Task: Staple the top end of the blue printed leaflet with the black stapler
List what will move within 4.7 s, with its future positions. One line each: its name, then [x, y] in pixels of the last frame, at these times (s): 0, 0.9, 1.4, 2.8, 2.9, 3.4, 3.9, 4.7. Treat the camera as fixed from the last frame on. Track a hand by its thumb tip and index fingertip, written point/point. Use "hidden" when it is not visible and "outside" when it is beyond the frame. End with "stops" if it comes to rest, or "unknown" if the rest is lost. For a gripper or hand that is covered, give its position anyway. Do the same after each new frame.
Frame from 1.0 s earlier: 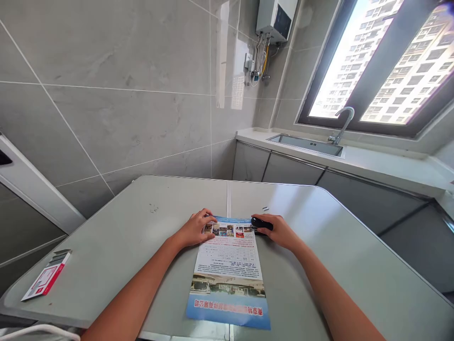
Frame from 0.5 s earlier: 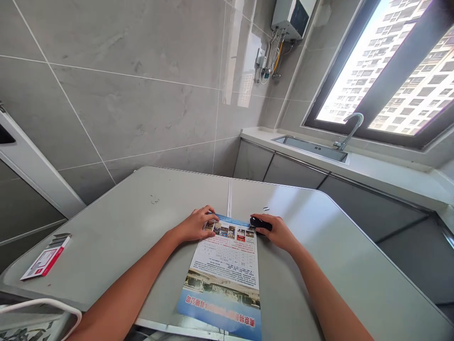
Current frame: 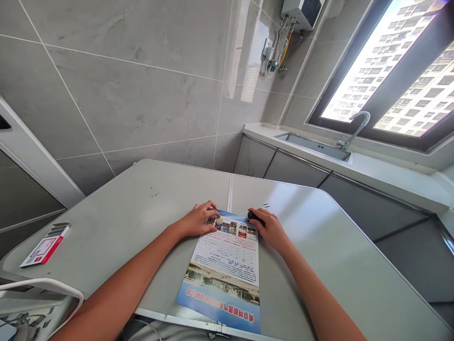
blue printed leaflet: [224, 262] [224, 262] [224, 262] [224, 262] [224, 262] [244, 262] [267, 259] [267, 253]
black stapler: [255, 218] [253, 217] [253, 218] [249, 215] [227, 226] [233, 239] [252, 241] [255, 242]
left hand: [216, 229]/[221, 219] [218, 231]/[221, 218] [218, 231]/[221, 218] [212, 211]/[219, 207] [206, 204]/[212, 200] [203, 202]/[206, 203] [205, 203]/[207, 205] [188, 199]/[180, 192]
right hand: [253, 218]/[247, 211] [250, 218]/[245, 211] [250, 218]/[244, 212] [250, 220]/[254, 219] [233, 234]/[238, 232] [239, 250]/[241, 243] [261, 253]/[256, 240] [297, 215]/[298, 220]

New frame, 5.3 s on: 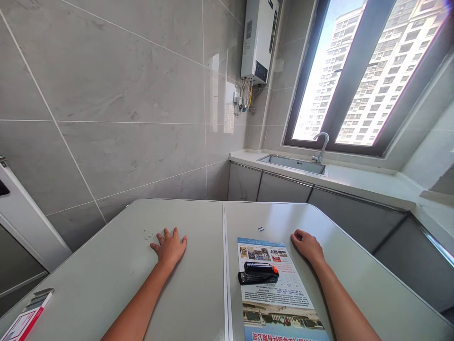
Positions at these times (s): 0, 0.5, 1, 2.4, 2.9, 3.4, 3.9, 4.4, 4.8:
blue printed leaflet: [273, 286] [273, 286] [274, 294] [229, 312] [207, 315] [188, 297] stops
black stapler: [258, 274] [258, 274] [256, 273] [211, 289] [188, 293] [174, 270] [177, 273] stops
left hand: [183, 236]/[175, 231] [183, 236]/[175, 230] [184, 237]/[175, 230] [184, 237]/[175, 230] [189, 239]/[190, 240] [178, 232]/[182, 231] [188, 244]/[190, 242] [188, 248]/[188, 245] [188, 248]/[188, 245]
right hand: [293, 236]/[295, 242] [288, 230]/[290, 237] [265, 283]/[247, 264] [209, 303]/[203, 278] [186, 306]/[182, 290] [171, 280]/[171, 274] [207, 249]/[204, 242] [222, 241]/[220, 242] [221, 245]/[220, 242]

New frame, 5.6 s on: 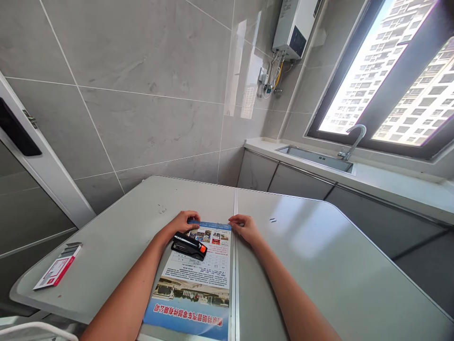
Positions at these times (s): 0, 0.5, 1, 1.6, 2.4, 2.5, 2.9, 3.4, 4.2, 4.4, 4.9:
small bunch of staple strips: [272, 220] [272, 220] [272, 220] [272, 220] [234, 217] [229, 217] [213, 216] [209, 213] stops
left hand: [199, 227]/[199, 224] [199, 227]/[199, 224] [199, 227]/[199, 225] [199, 227]/[200, 223] [200, 227]/[202, 222] [200, 225]/[202, 223] [199, 226]/[202, 224] [199, 225]/[201, 222] [203, 224]/[201, 223] [204, 222]/[201, 223] [202, 218]/[199, 222]
right hand: [231, 224]/[229, 222] [226, 226]/[226, 223] [221, 226]/[216, 224] [253, 212]/[248, 212] [261, 218]/[257, 218] [258, 217]/[254, 218] [215, 215]/[212, 211] [222, 213]/[220, 216] [279, 228]/[282, 233] [270, 227]/[272, 233] [228, 258]/[228, 256]

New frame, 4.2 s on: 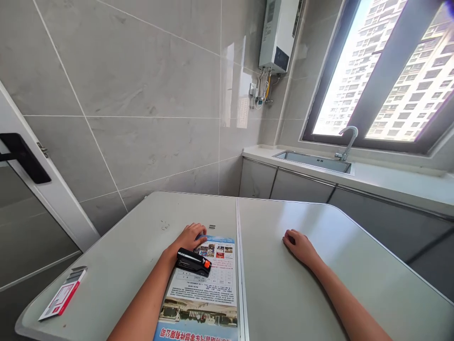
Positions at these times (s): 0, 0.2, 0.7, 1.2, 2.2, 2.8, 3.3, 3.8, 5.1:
blue printed leaflet: [204, 287] [204, 287] [204, 280] [213, 280] [241, 289] [244, 286] stops
black stapler: [193, 263] [193, 263] [193, 263] [203, 260] [224, 268] [224, 269] [226, 267] [237, 261] [239, 260]
left hand: [207, 238]/[205, 237] [207, 235]/[205, 237] [206, 231]/[203, 235] [207, 231]/[206, 235] [217, 247]/[221, 245] [210, 232]/[215, 231] [218, 246]/[220, 249] [219, 249]/[224, 246] [220, 250]/[223, 246]
right hand: [283, 236]/[287, 242] [274, 236]/[277, 242] [234, 273]/[233, 270] [235, 272]/[237, 270] [268, 283]/[271, 278] [255, 251]/[257, 256] [231, 274]/[228, 261] [242, 265]/[237, 253] [259, 252]/[272, 266]

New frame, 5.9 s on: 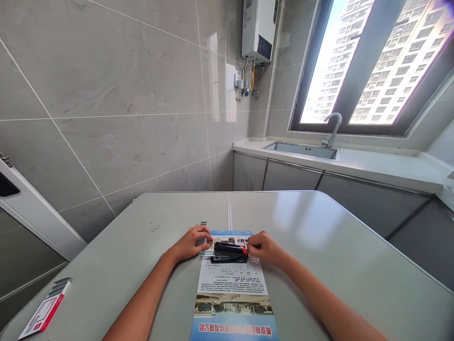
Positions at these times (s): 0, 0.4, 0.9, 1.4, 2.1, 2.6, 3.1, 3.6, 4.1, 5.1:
black stapler: [230, 253] [229, 253] [237, 243] [233, 244] [235, 257] [233, 259] [233, 260] [238, 260] stops
short silver staple strip: hidden hidden hidden [212, 239] hidden hidden hidden [255, 214] [267, 219] [266, 216]
left hand: [211, 247]/[214, 242] [211, 247]/[214, 243] [207, 227]/[212, 229] [210, 229]/[217, 236] [206, 221]/[209, 219] [218, 237]/[219, 234] [222, 246]/[221, 244] [214, 242]/[221, 247] [216, 254]/[222, 250] [202, 230]/[207, 227]
right hand: [249, 248]/[262, 249] [234, 253]/[232, 245] [239, 248]/[234, 238] [238, 257]/[225, 257] [240, 265]/[234, 250] [232, 270]/[225, 246] [231, 272]/[220, 249] [259, 221]/[255, 217] [269, 224]/[267, 221] [268, 224]/[266, 217]

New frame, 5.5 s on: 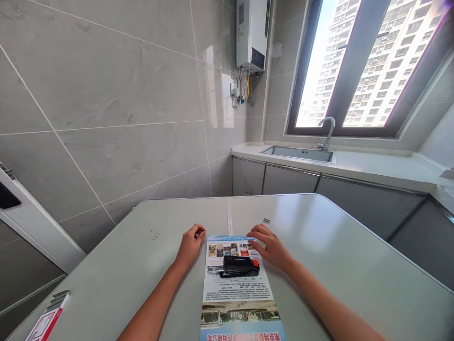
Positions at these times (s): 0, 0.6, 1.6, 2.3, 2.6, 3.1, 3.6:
black stapler: [240, 267] [237, 266] [239, 249] stops
left hand: [204, 232]/[206, 232] [212, 235]/[212, 235] [218, 242]/[219, 239] [218, 244]/[221, 240] [221, 251]/[226, 246] [221, 252]/[227, 247] [217, 247]/[226, 245]
right hand: [251, 240]/[246, 239] [239, 272]/[232, 258] [241, 253]/[238, 245] stops

